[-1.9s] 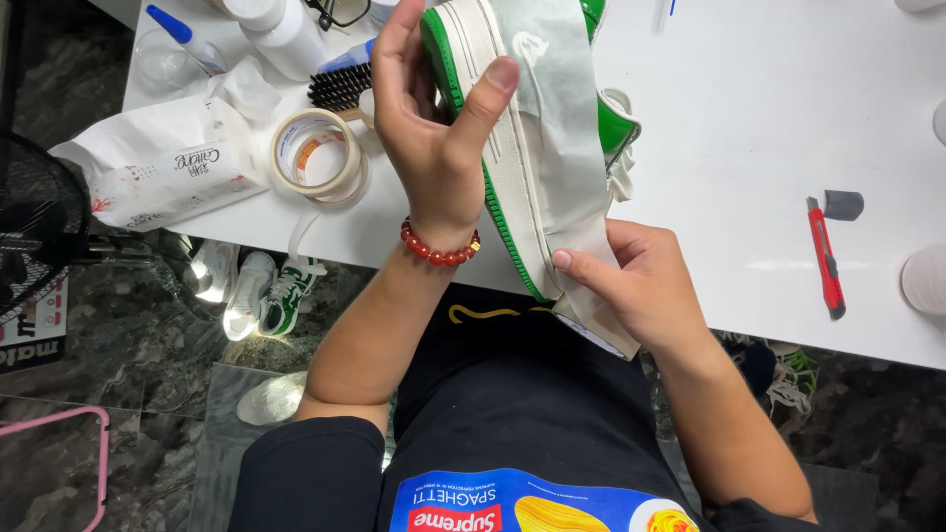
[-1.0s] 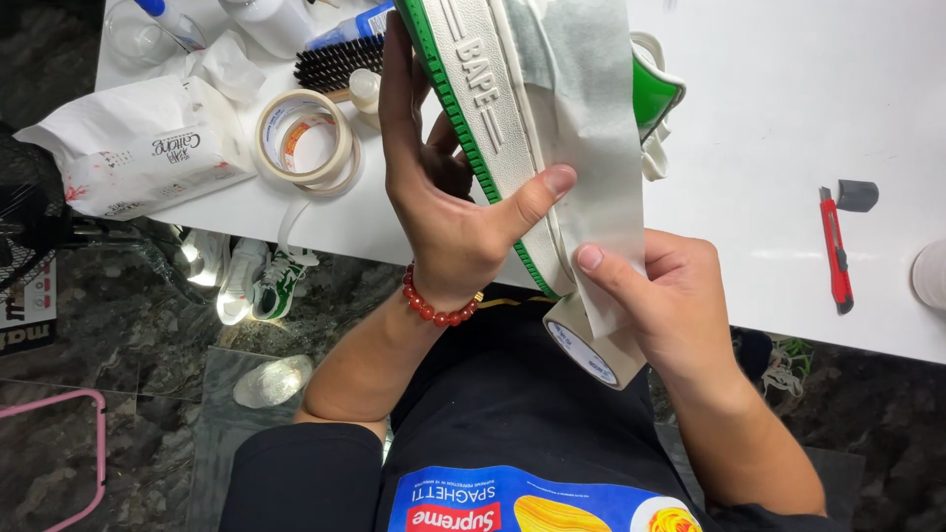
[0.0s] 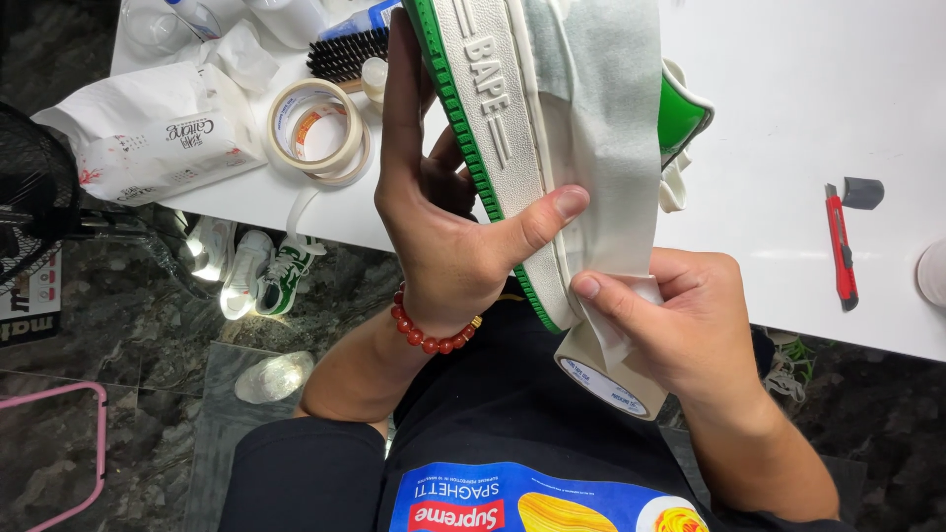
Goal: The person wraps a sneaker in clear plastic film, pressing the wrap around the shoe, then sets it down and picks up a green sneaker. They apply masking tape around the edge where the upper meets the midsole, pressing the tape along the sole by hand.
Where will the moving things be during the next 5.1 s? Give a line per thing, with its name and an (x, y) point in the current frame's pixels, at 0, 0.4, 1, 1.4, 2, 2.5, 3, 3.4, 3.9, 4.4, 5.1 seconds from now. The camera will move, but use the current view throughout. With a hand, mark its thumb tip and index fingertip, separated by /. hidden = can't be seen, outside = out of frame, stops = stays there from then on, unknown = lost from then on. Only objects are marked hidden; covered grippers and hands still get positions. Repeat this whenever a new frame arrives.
green and white sneaker: (550, 124) (541, 128) (556, 114) (557, 122) (572, 127) (586, 106) (585, 99) (573, 99) (555, 98) (557, 93) (536, 94)
wide masking tape roll: (612, 372) (610, 355) (585, 324) (592, 296) (589, 297) (583, 327) (610, 328) (630, 350) (626, 340) (623, 333) (612, 355)
left hand: (571, 194)/(409, 27) (557, 167)/(442, 41) (552, 149)/(476, 63) (561, 171)/(478, 79) (570, 183)/(474, 79) (567, 161)/(443, 31) (570, 155)/(435, 18) (561, 157)/(433, 21) (556, 168)/(409, 38) (557, 173)/(392, 37) (535, 157)/(391, 35)
right hand: (586, 284)/(581, 268) (573, 264)/(576, 259) (556, 240)/(562, 223) (581, 238)/(616, 218) (571, 238)/(632, 210) (579, 261)/(652, 209) (579, 266)/(655, 211) (582, 282)/(643, 227) (585, 280)/(598, 240) (586, 277)/(591, 250) (581, 281)/(604, 255)

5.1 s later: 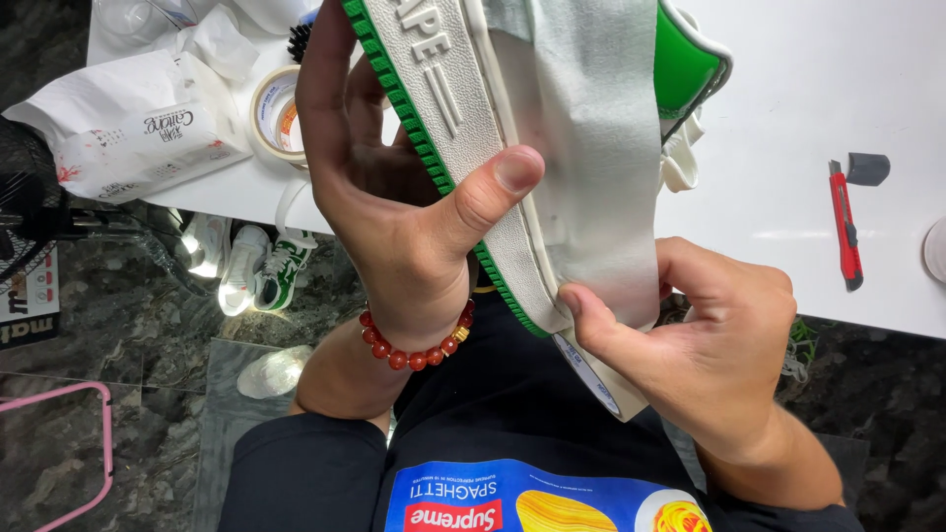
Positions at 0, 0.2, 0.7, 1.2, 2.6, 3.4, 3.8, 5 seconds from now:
green and white sneaker: (523, 96) (531, 99) (551, 100) (551, 98) (576, 108) stops
wide masking tape roll: (612, 372) (607, 377) (609, 374) (606, 364) (625, 384) (632, 386) (628, 386) (629, 365)
left hand: (523, 168)/(360, 37) (523, 173)/(371, 54) (547, 178)/(381, 51) (553, 179)/(387, 51) (549, 136)/(436, 20) (541, 120)/(442, 9) (540, 121)/(438, 12) (543, 110)/(457, 22)
right hand: (578, 293)/(602, 265) (587, 296)/(601, 271) (589, 295)/(588, 253) (576, 289)/(630, 254) (583, 310)/(623, 242) (581, 320)/(614, 253) (578, 312)/(633, 251) (579, 303)/(644, 220)

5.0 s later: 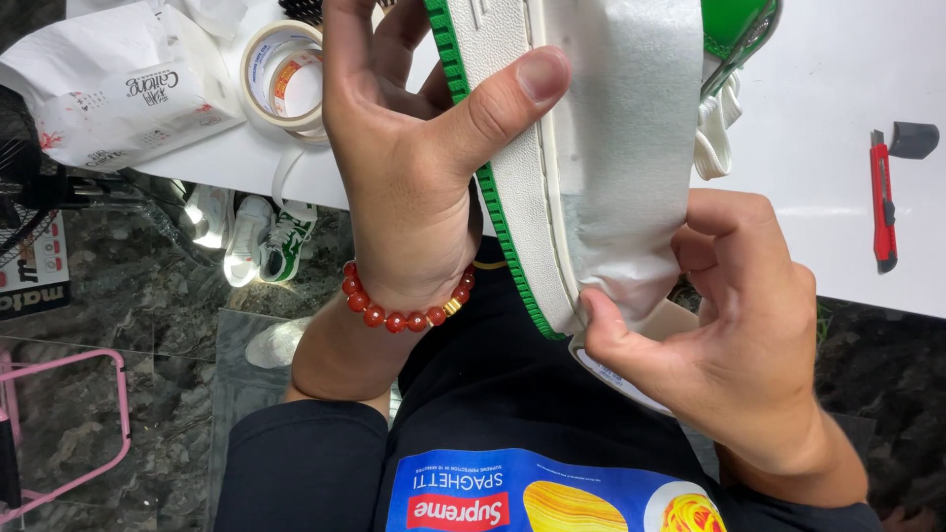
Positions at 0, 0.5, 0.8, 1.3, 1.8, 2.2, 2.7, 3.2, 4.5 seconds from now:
green and white sneaker: (582, 77) (574, 73) (569, 73) (564, 78) (597, 66) (627, 68) (666, 95) (682, 66) (674, 53)
wide masking tape roll: (636, 364) (633, 369) (629, 362) (631, 357) (634, 353) (640, 377) (676, 400) (676, 377) (696, 373)
left hand: (545, 78)/outside (536, 74)/outside (535, 75)/outside (519, 72)/outside (537, 48)/outside (573, 9)/outside (617, 163)/outside (642, 157)/outside (618, 113)/outside
right hand: (584, 295)/(658, 204) (596, 292)/(643, 197) (592, 289)/(639, 194) (578, 290)/(659, 192) (579, 274)/(677, 166) (587, 295)/(682, 164) (638, 289)/(690, 155) (657, 296)/(651, 241) (651, 286)/(645, 231)

